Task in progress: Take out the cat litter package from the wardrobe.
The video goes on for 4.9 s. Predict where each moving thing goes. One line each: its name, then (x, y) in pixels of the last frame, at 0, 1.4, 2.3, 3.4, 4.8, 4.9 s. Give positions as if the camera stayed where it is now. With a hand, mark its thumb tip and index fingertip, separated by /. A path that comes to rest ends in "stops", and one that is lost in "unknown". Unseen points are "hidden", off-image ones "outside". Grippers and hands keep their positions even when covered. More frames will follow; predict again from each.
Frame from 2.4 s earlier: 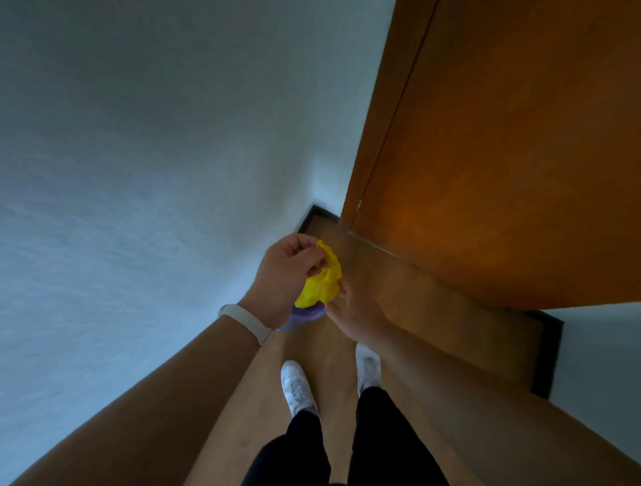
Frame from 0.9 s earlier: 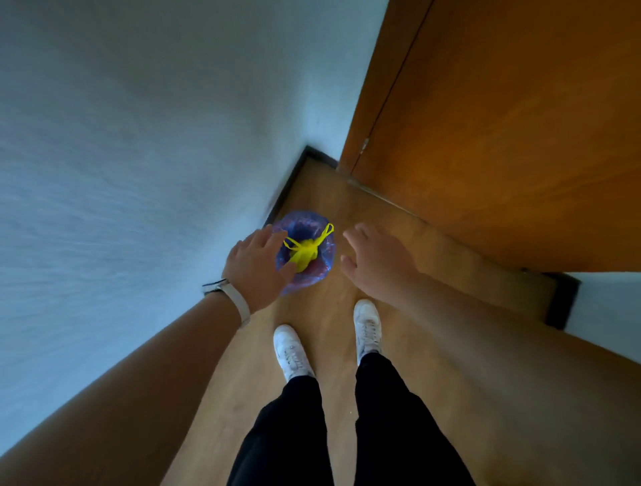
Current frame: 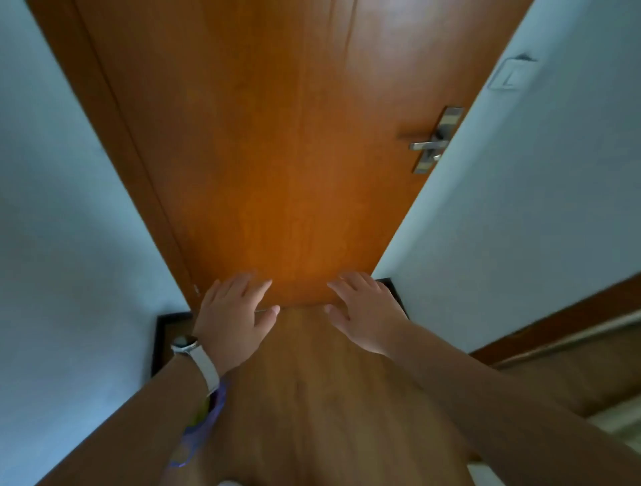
cream and yellow cat litter package: hidden (533, 238) (533, 238) (533, 238) outside outside
left hand: (278, 305)/(268, 285) outside outside (575, 229)/(558, 229) outside outside
right hand: (326, 302)/(328, 278) outside outside (607, 257)/(586, 241) outside outside

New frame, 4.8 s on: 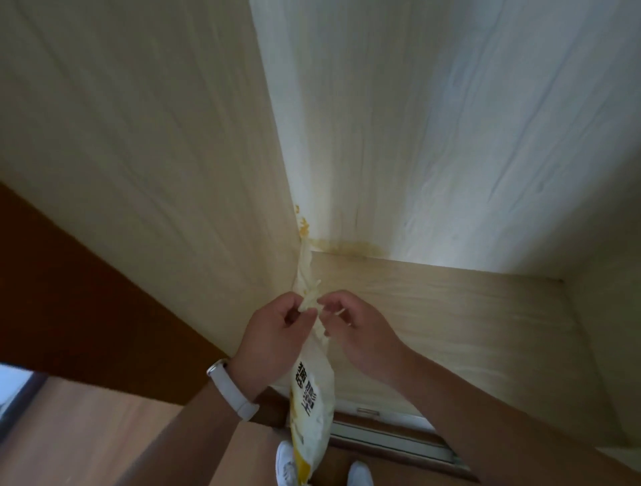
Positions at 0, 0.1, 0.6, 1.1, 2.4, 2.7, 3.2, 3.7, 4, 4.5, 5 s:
cream and yellow cat litter package: (311, 386) (317, 399) (339, 429) outside outside outside outside outside hidden hidden hidden
left hand: (313, 309)/(307, 324) (313, 323)/(306, 339) (319, 374)/(313, 390) (188, 480)/outside outside outside outside unknown
right hand: (319, 312)/(315, 307) (304, 310)/(308, 321) (317, 363)/(330, 381) (216, 452)/(231, 480) outside outside outside unknown

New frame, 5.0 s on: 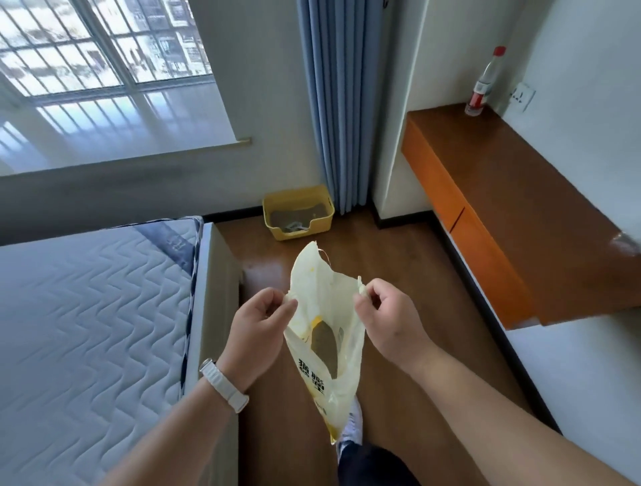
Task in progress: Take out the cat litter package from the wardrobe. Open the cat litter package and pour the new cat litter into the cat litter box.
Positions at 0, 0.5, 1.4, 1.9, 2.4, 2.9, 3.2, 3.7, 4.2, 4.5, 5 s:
cream and yellow cat litter package: (325, 346) (290, 230) (256, 136) (277, 138) (298, 156) (300, 191) (304, 206) (309, 204) (307, 206) stops
left hand: (294, 299)/(285, 318) (272, 207)/(265, 221) (245, 123)/(244, 129) (266, 132)/(263, 137) (289, 154)/(289, 158) (294, 188)/(294, 192) (298, 197)/(300, 201) (307, 195)/(306, 192) (307, 200)/(303, 197) (302, 200)/(300, 203) (296, 197)/(293, 195)
right hand: (359, 294)/(369, 314) (304, 199)/(315, 211) (275, 124)/(280, 130) (290, 130)/(295, 135) (305, 152)/(308, 154) (304, 185)/(307, 187) (305, 199)/(308, 201) (309, 200)/(311, 197) (307, 200)/(308, 199) (305, 199)/(304, 196) (309, 198)/(312, 201)

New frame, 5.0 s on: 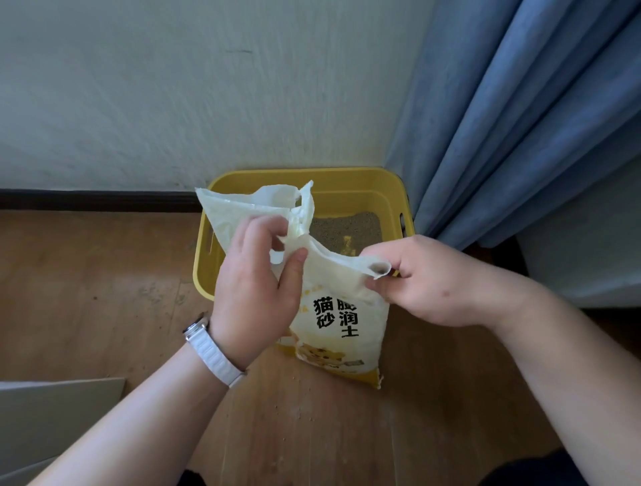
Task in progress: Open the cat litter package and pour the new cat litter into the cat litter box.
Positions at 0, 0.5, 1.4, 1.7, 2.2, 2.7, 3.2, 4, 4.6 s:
cream and yellow cat litter package: (329, 299) (315, 297) (276, 290) (269, 284) (301, 318) (305, 307) (278, 277) (310, 268) (295, 262)
left hand: (294, 249)/(285, 235) (318, 273)/(310, 263) (227, 233)/(213, 256) (221, 244)/(220, 222) (286, 271)/(288, 261) (292, 263)/(269, 282) (234, 223)/(227, 237) (351, 310)/(334, 256) (264, 233)/(272, 226)
right hand: (358, 274)/(373, 295) (311, 257)/(325, 259) (318, 291)/(334, 302) (315, 289)/(338, 299) (288, 271)/(315, 290) (293, 277)/(314, 280) (345, 278)/(369, 288) (333, 250)/(330, 251) (303, 340)/(313, 247)

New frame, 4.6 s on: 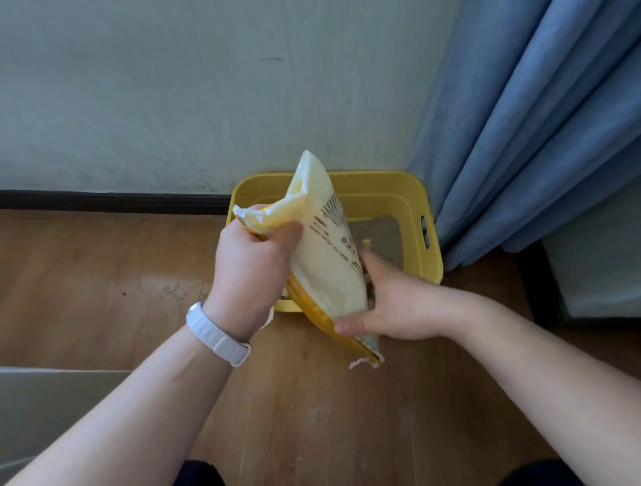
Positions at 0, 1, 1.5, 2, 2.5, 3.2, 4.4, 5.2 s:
cream and yellow cat litter package: (322, 256) (342, 272) (349, 286) (354, 259) (427, 224) (459, 195) (475, 178) (474, 172)
left hand: (295, 226)/(303, 219) (334, 269)/(329, 241) (331, 262)/(315, 279) (340, 221)/(325, 239) (425, 171)/(396, 190) (435, 180)/(433, 167) (435, 178)/(431, 166) (435, 180)/(433, 160)
right hand: (331, 331)/(339, 243) (369, 244)/(378, 263) (369, 243)/(374, 258) (409, 238)/(420, 231) (455, 234)/(461, 224) (494, 198)/(503, 192) (523, 164)/(525, 168) (523, 155)/(522, 147)

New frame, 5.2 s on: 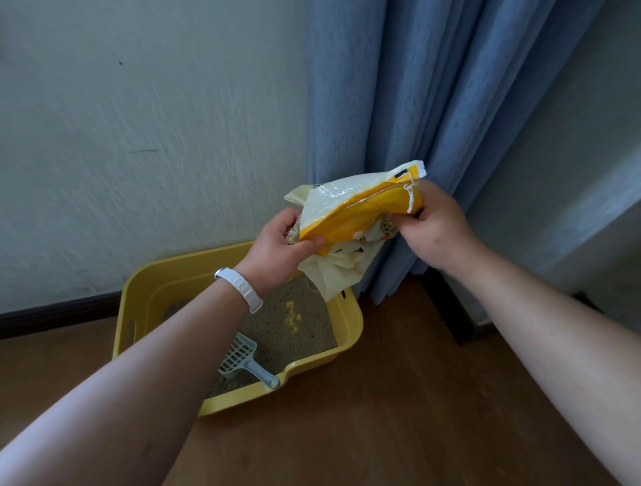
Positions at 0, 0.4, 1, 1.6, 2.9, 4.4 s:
cream and yellow cat litter package: (353, 225) (346, 225) (347, 225) (348, 228) (307, 237) (293, 221)
left hand: (323, 238)/(318, 221) (321, 237)/(317, 214) (322, 242)/(312, 223) (324, 250)/(314, 223) (294, 262)/(282, 232) (279, 243)/(268, 216)
right hand: (384, 205)/(380, 200) (385, 209)/(379, 204) (387, 214)/(381, 205) (378, 195)/(383, 198) (316, 198)/(330, 203) (307, 191)/(314, 195)

